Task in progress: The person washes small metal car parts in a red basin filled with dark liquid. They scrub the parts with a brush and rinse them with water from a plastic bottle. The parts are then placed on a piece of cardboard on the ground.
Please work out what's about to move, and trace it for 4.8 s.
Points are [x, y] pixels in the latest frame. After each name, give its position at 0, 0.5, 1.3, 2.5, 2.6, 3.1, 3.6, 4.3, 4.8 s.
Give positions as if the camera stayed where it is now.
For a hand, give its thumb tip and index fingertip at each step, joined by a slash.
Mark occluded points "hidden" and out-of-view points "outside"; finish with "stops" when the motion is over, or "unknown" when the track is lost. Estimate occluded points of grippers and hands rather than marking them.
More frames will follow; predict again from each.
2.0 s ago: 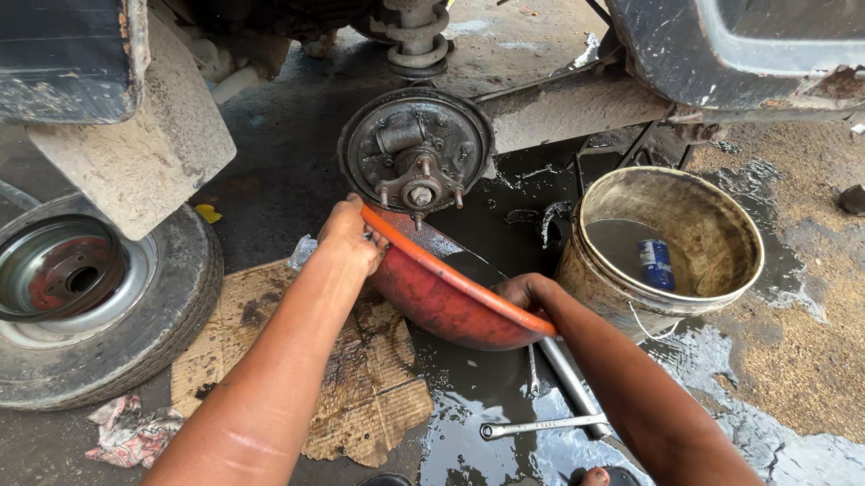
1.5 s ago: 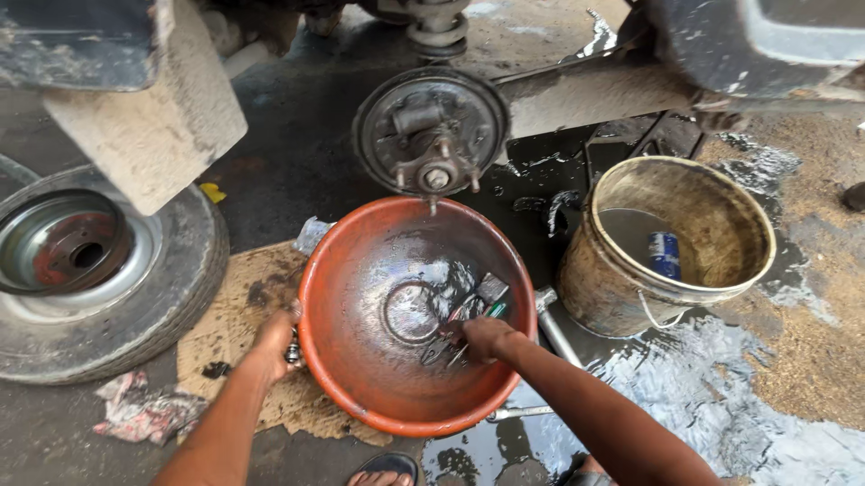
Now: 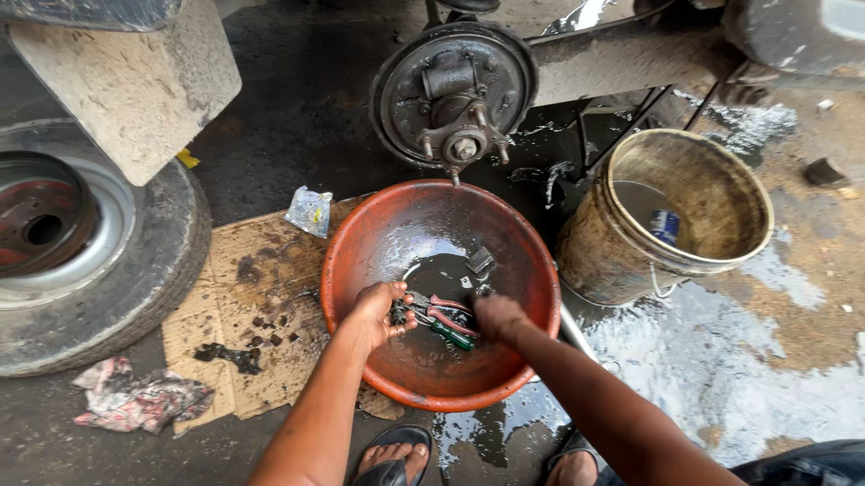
small metal brake pistons: [400, 311] [401, 307] hidden hidden hidden hidden hidden [439, 265] [444, 251]
small dark sandpaper scrap: [482, 293] [481, 286] [479, 272] [462, 264] [460, 262] [458, 265] [472, 271] [483, 243] [474, 243]
left hand: [402, 287]/[404, 287] [405, 292]/[409, 286] [467, 276]/[466, 276] [456, 269]/[458, 265] [458, 267]/[459, 268] [453, 279]/[454, 275] [454, 279]/[465, 264] [432, 254]/[444, 251] [439, 253]/[443, 238]
right hand: [484, 327]/[481, 312] [488, 316]/[489, 311] [500, 284]/[491, 284] [473, 271]/[469, 267] [469, 270]/[465, 268] [471, 268]/[463, 267] [486, 256]/[475, 261] [483, 250]/[483, 242] [475, 251]/[469, 235]

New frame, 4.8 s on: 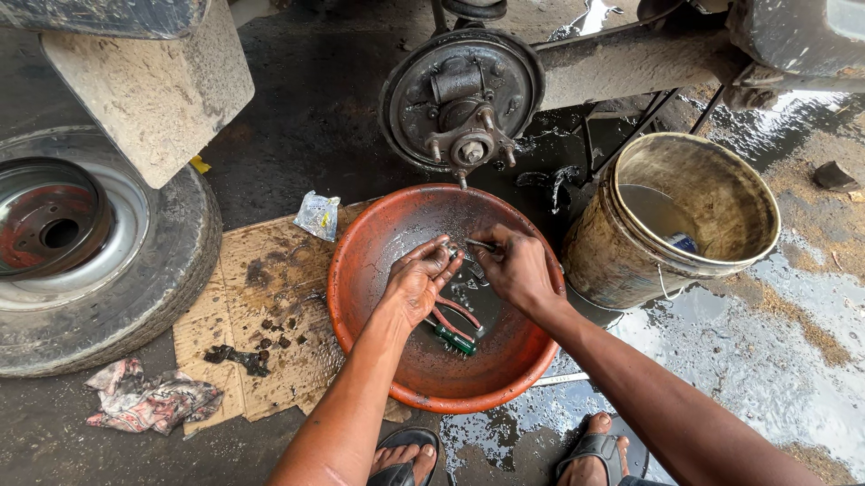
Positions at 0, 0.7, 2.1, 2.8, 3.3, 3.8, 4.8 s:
small metal brake pistons: [450, 252] [449, 252] [451, 241] [463, 248] [464, 248] [470, 250] [459, 253]
small dark sandpaper scrap: [480, 244] [461, 249] [485, 231] [480, 245] [476, 246] [480, 245] hidden
left hand: [444, 254]/[449, 239] [447, 260]/[446, 239] [450, 255]/[447, 233] [463, 262]/[460, 237] [464, 264]/[460, 239] [465, 261]/[463, 241] [457, 256]/[456, 238]
right hand: [480, 252]/[475, 236] [487, 259]/[459, 246] [492, 221]/[488, 226] [475, 233]/[483, 244] [476, 231]/[487, 243] [482, 230]/[490, 240] [467, 244]/[476, 253]

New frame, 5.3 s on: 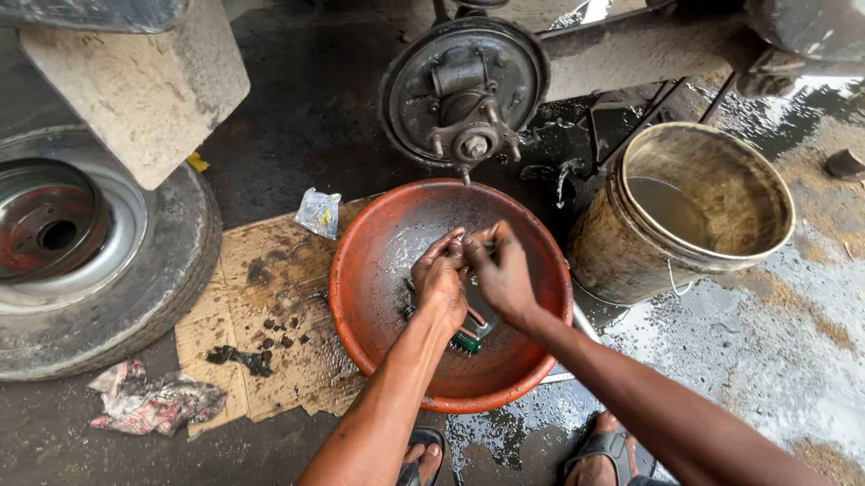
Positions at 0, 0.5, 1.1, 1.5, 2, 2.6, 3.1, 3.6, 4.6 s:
small dark sandpaper scrap: hidden hidden hidden [499, 222] [484, 239] hidden hidden [479, 241] hidden
left hand: [465, 255]/[464, 232] [461, 255]/[460, 236] [461, 256]/[463, 237] [449, 245]/[456, 230] [454, 243]/[458, 231] [456, 251]/[459, 235] [458, 252]/[465, 237] [456, 253]/[462, 236] [443, 244]/[452, 235]
right hand: [469, 242]/[477, 248] [474, 231]/[479, 240] [467, 244]/[477, 247] [485, 215]/[486, 221] [470, 236]/[471, 237] [468, 238]/[471, 244] [474, 235]/[478, 240] [473, 231]/[482, 238] [480, 258]/[457, 252]

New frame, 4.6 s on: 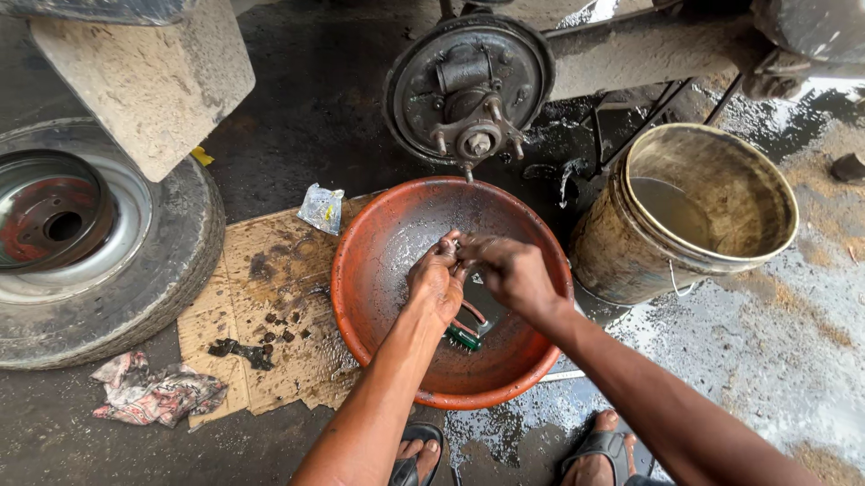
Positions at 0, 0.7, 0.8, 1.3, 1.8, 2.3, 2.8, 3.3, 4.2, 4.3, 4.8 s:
small metal brake pistons: [454, 247] [454, 247] [461, 251] [461, 249] [464, 253] [453, 243] [456, 242] [463, 249] [457, 261] stops
small dark sandpaper scrap: hidden hidden [474, 253] [481, 248] [488, 247] [488, 244] [488, 240] [484, 243] [473, 258] [471, 260] [472, 270]
left hand: [448, 242]/[457, 234] [453, 250]/[458, 240] [453, 252]/[458, 236] [452, 252]/[461, 243] [452, 251]/[457, 242] [448, 243]/[453, 234] [441, 237]/[455, 234] [450, 245]/[462, 238] [451, 261]/[458, 262] [451, 260]/[461, 257] [448, 262]/[460, 254]
right hand: [485, 257]/[462, 251] [490, 261]/[463, 259] [491, 255]/[471, 240] [505, 250]/[480, 233] [495, 251]/[476, 229] [495, 271]/[462, 253] [482, 244]/[479, 230] [475, 240]/[475, 236] [488, 267]/[464, 259] [493, 260]/[471, 250] [477, 262]/[464, 256]

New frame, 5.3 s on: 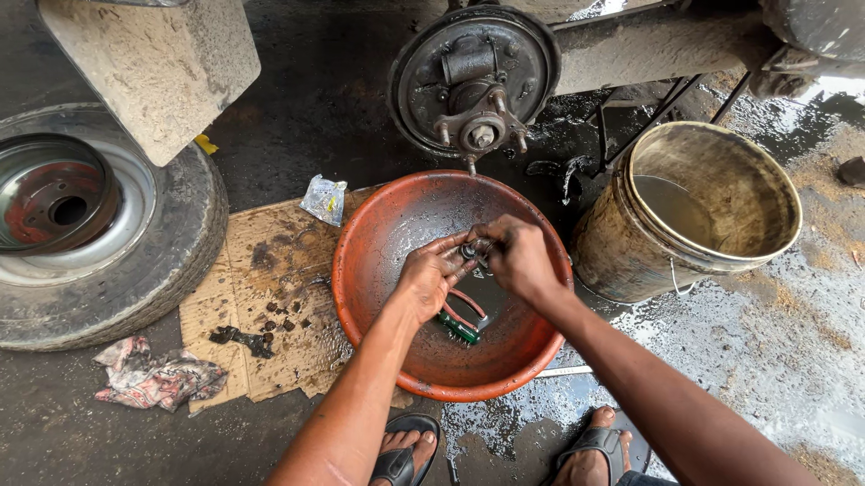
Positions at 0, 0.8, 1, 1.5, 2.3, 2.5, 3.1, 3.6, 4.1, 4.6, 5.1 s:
right hand: [483, 244]/[472, 232] [490, 248]/[474, 241] [492, 262]/[462, 255] [486, 243]/[468, 242] [480, 259]/[470, 252] [482, 250]/[476, 246] [474, 254]/[467, 248] [475, 250]/[469, 249] [473, 251]/[469, 249] [478, 257]/[470, 251] [478, 250]/[470, 250]

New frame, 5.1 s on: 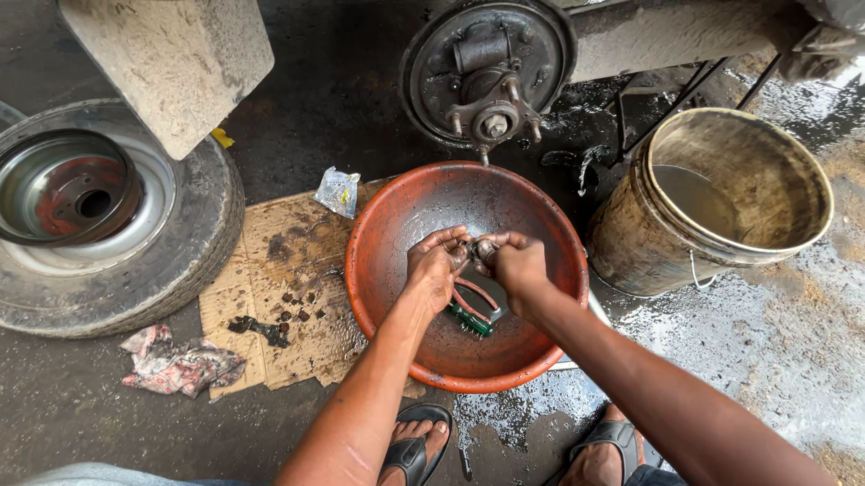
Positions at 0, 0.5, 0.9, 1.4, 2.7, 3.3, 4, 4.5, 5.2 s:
small metal brake pistons: [470, 250] [454, 247] [437, 280] [440, 276] [460, 284] [462, 264] [472, 267] [470, 262] [466, 265]
small dark sandpaper scrap: [484, 251] [491, 249] [503, 276] [504, 291] [487, 270] [488, 256] [486, 262] [489, 259] hidden
left hand: [457, 262]/[464, 235] [446, 246]/[448, 230] [433, 269]/[436, 264] [434, 266]/[439, 265] [465, 263]/[474, 266] [455, 253]/[466, 250] [467, 260]/[476, 253] stops
right hand: [490, 245]/[482, 245] [491, 252]/[493, 253] [515, 288]/[515, 292] [518, 314]/[512, 310] [486, 288]/[479, 262] [496, 259]/[487, 257] [487, 260]/[476, 256] [489, 259]/[481, 258] [498, 266]/[470, 265]

